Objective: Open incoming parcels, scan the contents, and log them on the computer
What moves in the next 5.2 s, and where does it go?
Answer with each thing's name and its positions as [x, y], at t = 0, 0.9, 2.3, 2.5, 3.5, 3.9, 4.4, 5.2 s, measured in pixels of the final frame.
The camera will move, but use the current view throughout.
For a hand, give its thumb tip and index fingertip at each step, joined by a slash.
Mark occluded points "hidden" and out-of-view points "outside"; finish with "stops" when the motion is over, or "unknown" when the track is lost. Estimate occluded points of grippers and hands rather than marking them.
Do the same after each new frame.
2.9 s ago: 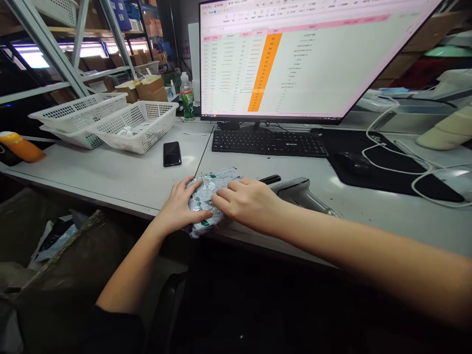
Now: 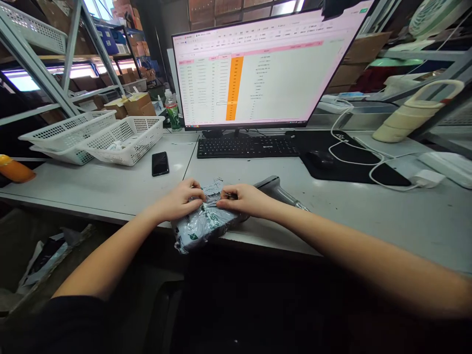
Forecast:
grey plastic parcel with green print: [207, 217] [197, 203] [198, 204] stops
slim black utility knife: [236, 197] [235, 189] [272, 178] [266, 186] [217, 183] [220, 184] [209, 175] [233, 200]
left hand: [202, 203]/[204, 208] [189, 200]/[180, 200] [189, 205]/[189, 211] [198, 211]/[191, 210] [203, 212]/[193, 211] [215, 205]/[198, 207] [207, 212]/[196, 220] [193, 211]/[198, 206]
right hand: [216, 205]/[228, 206] [223, 185]/[218, 191] [245, 183]/[236, 184] [253, 187]/[240, 182] [206, 182]/[203, 182] [209, 184]/[209, 185] [203, 178]/[194, 178] [221, 210]/[213, 204]

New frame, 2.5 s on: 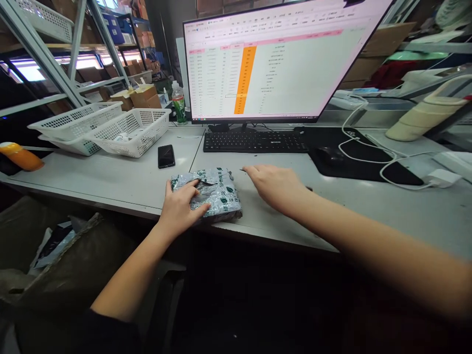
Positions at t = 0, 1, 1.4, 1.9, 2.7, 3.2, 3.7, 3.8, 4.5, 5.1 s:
slim black utility knife: [274, 179] [224, 175] [227, 177] [216, 167] [241, 192] [260, 193] [257, 189] [257, 189] [258, 189] [263, 188]
left hand: [205, 202]/[198, 200] [211, 203]/[200, 201] [223, 196]/[205, 197] [215, 203]/[204, 210] [201, 201]/[206, 197] [227, 196]/[214, 203] [212, 190]/[202, 200] [210, 190]/[202, 199] [214, 188]/[210, 196] [214, 188]/[205, 196]
right hand: [261, 179]/[248, 175] [213, 174]/[210, 174] [217, 176]/[216, 177] [210, 170]/[200, 170] [228, 201]/[221, 195] [233, 195]/[235, 193] [247, 184]/[240, 166] [248, 185]/[241, 167] [246, 190]/[236, 186] [239, 192]/[232, 197]

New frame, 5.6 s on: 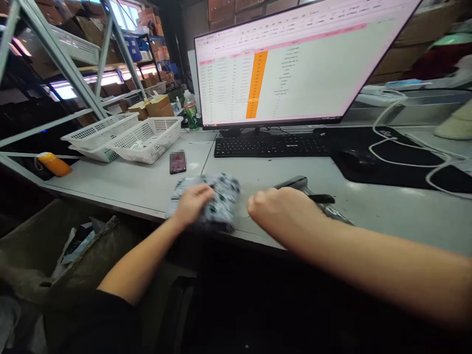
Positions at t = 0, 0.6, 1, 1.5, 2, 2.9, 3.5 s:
slim black utility knife: [299, 199] [284, 208] stops
black computer mouse: [358, 160] [358, 160] [397, 163] [357, 161] [359, 162] [363, 161] [359, 161]
left hand: [208, 190]/[203, 199] [227, 199]/[220, 207] [224, 196]/[222, 207] [227, 198]/[224, 204] stops
right hand: [270, 208]/[265, 217] [276, 181]/[263, 175] [386, 154]/[399, 146] [345, 157]/[348, 151] [350, 158]/[350, 153] stops

